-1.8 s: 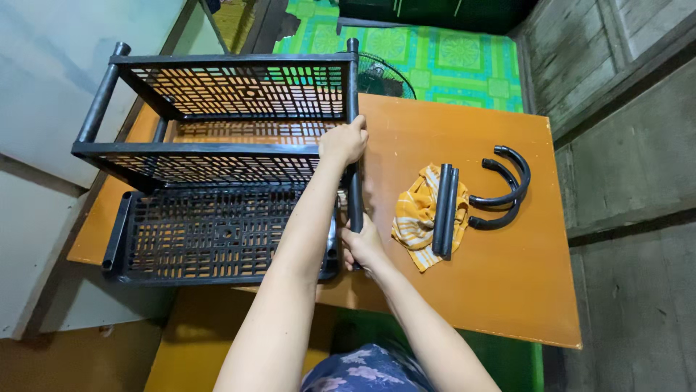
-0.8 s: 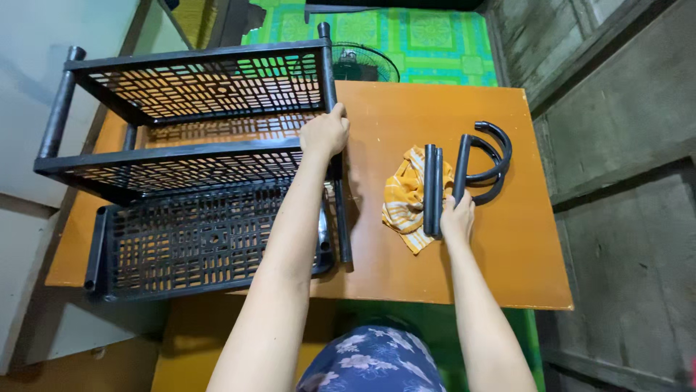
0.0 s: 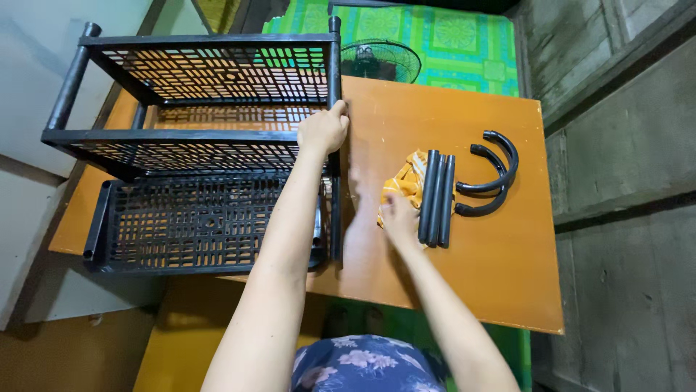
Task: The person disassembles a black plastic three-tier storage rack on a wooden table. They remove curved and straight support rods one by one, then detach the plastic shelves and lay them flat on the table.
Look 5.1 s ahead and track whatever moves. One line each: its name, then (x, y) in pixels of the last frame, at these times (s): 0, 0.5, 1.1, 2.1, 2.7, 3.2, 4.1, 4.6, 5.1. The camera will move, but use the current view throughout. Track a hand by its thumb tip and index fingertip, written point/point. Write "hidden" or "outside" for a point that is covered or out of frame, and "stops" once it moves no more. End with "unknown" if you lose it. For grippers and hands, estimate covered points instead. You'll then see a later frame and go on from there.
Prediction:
black plastic rack frame with two shelves: (207, 109) (206, 105) (201, 112) (199, 111) (198, 112) (200, 113) (205, 122) stops
black perforated plastic shelf tray: (207, 223) (207, 223) (207, 223) (207, 223) (207, 223) (207, 223) (218, 235) (199, 222) (190, 224)
straight black plastic rod: (336, 218) (335, 202) (343, 215) (366, 200) (412, 188) (417, 196) stops
left hand: (342, 116)/(341, 113) (340, 114)/(338, 110) (341, 112)/(339, 109) (342, 110)/(340, 107) (343, 113)/(340, 110) (337, 125)/(337, 110) (237, 252)/(194, 266) (206, 242)/(162, 242) (272, 185)/(264, 167)
right hand: (385, 204)/(388, 194) (327, 217)/(337, 216) (334, 222)/(340, 213) (362, 220)/(372, 207) (396, 207)/(408, 182) (367, 157)/(362, 145) (321, 162)/(327, 151) (310, 178)/(312, 174) (331, 175)/(323, 171)

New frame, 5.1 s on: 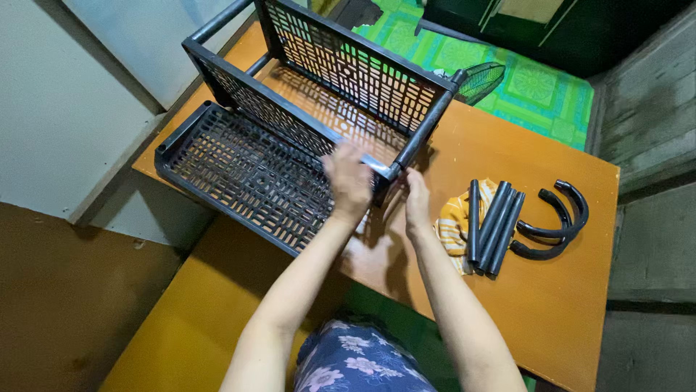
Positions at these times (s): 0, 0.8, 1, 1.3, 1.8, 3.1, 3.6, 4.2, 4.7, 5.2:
black plastic rack frame with two shelves: (321, 96) (327, 94) (326, 95) (326, 96) (328, 92) (328, 82) stops
straight black plastic rod: (425, 128) (435, 122) (434, 123) (429, 128) (434, 122) (432, 134) (435, 141) (435, 138) (433, 140) (431, 142)
left hand: (365, 165)/(365, 147) (402, 183)/(402, 157) (402, 183)/(402, 156) (401, 182)/(400, 155) (419, 144)/(411, 127) (432, 101)/(445, 77) stops
right hand: (412, 175)/(402, 170) (422, 144)/(418, 144) (420, 147)/(416, 145) (410, 155)/(408, 153) (413, 158)/(408, 151) (417, 129)/(418, 134) (420, 142)/(425, 137) (421, 139)/(426, 136) (418, 139)/(423, 138) (415, 152)/(421, 145)

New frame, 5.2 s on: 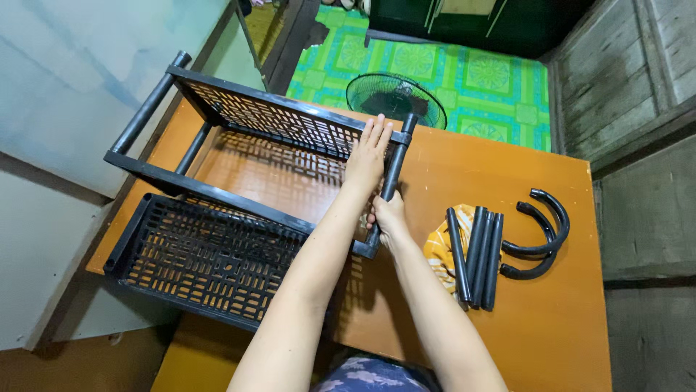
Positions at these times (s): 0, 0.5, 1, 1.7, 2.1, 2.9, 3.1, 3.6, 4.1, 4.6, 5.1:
straight black plastic rod: (387, 191) (386, 192) (386, 190) (392, 201) (462, 216) (495, 257) (496, 258) (503, 257) stops
left hand: (378, 149)/(388, 121) (396, 150)/(385, 121) (395, 149)/(386, 119) (388, 149)/(387, 119) (384, 153)/(382, 121) (380, 153)/(380, 123) (380, 154)/(380, 123) (376, 157)/(379, 126) (375, 159)/(382, 132) (385, 156)/(384, 134) (381, 157)/(384, 134)
right hand: (374, 200)/(379, 191) (383, 190)/(378, 193) (384, 188)/(378, 197) (389, 202)/(383, 212) (452, 237)/(456, 235) (485, 277)/(499, 261) (485, 276)/(501, 260) (463, 226)/(471, 211) (415, 189)/(412, 181) (413, 126)/(409, 128) (409, 121)/(406, 122)

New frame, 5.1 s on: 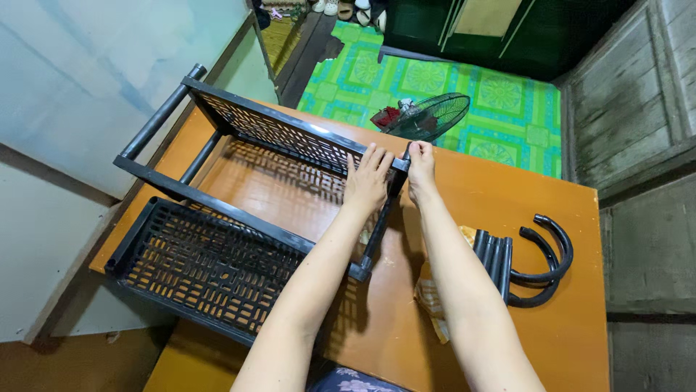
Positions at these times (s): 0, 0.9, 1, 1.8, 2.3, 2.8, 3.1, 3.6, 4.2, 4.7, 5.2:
black plastic rack frame with two shelves: (270, 172) (266, 173) (265, 171) (271, 174) (271, 170) (275, 171) (277, 170) (274, 184) (277, 190) (277, 187) (278, 175)
small black plastic foot cap: (410, 151) (509, 227) (526, 239) (518, 262) stops
left hand: (385, 176)/(389, 154) (377, 180)/(388, 154) (377, 178)/(389, 153) (373, 180)/(388, 155) (375, 182)/(389, 154) (381, 194)/(397, 162) (382, 241)/(379, 238) (274, 259)/(242, 246) (290, 285)/(270, 264) (287, 253)/(270, 237) (399, 193)/(408, 161)
right hand: (415, 142)/(412, 142) (500, 229)/(508, 225) (519, 247)/(529, 239) (512, 268)/(516, 253) (420, 230)/(420, 221) (375, 244)/(380, 230) (385, 243)/(381, 234) (351, 271)/(365, 248) (359, 269)/(379, 246) (400, 250)/(405, 237) (374, 232)/(379, 225)

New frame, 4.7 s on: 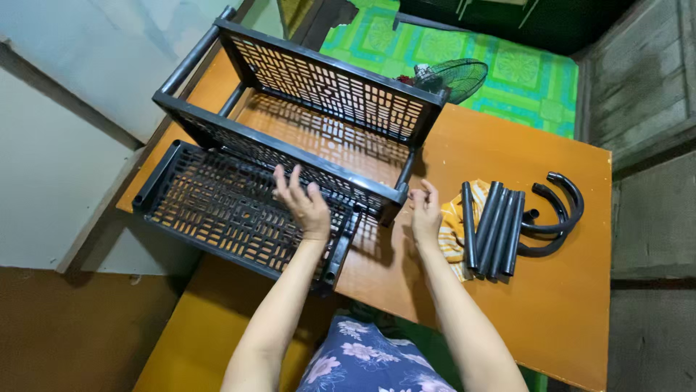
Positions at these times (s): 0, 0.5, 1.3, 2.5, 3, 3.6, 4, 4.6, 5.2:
straight black plastic rod: (405, 174) (403, 180) (406, 175) (412, 177) (412, 180) (415, 191) (504, 203) (497, 219) (499, 219)
left hand: (312, 185)/(297, 168) (421, 132)/(432, 99) (437, 117)/(448, 96) (438, 114)/(451, 94) (440, 118)/(451, 96) (438, 120)/(446, 100) (435, 122)/(445, 100) (436, 123)/(445, 102) (423, 127)/(443, 100)
right hand: (418, 192)/(423, 183) (391, 181)/(395, 177) (385, 182)/(407, 165) (388, 191)/(406, 169) (396, 188)/(404, 173) (406, 217)/(424, 208) (489, 225)/(509, 218) (481, 238)/(504, 228) (478, 221)/(498, 210)

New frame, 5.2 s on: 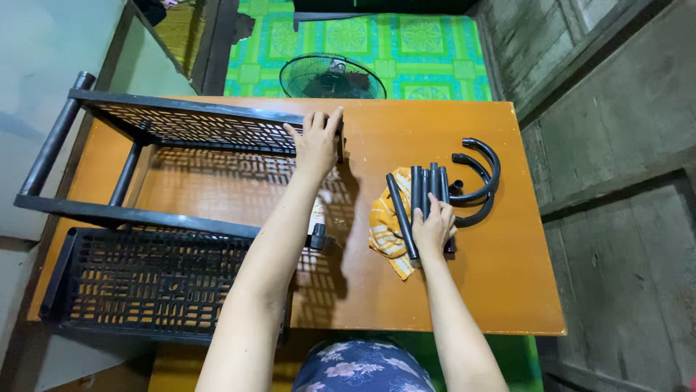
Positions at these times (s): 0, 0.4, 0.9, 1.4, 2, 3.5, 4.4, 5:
black plastic rack frame with two shelves: (190, 163) (199, 163) (192, 184) (190, 183) (191, 181) (190, 186) (187, 189) (194, 181)
small black plastic foot cap: hidden hidden hidden hidden hidden hidden (369, 167) (476, 173)
left hand: (330, 140)/(338, 109) (330, 138)/(336, 125) (338, 161)/(336, 151) (353, 169)/(338, 165) (352, 169)/(336, 165) (351, 165)/(335, 163) stops
right hand: (416, 211)/(430, 195) (384, 203)/(389, 182) (361, 174)/(358, 180) (348, 169)/(343, 168) (351, 167)/(345, 166) (344, 167)/(347, 173) (365, 154)/(364, 156) (474, 176)/(480, 163)

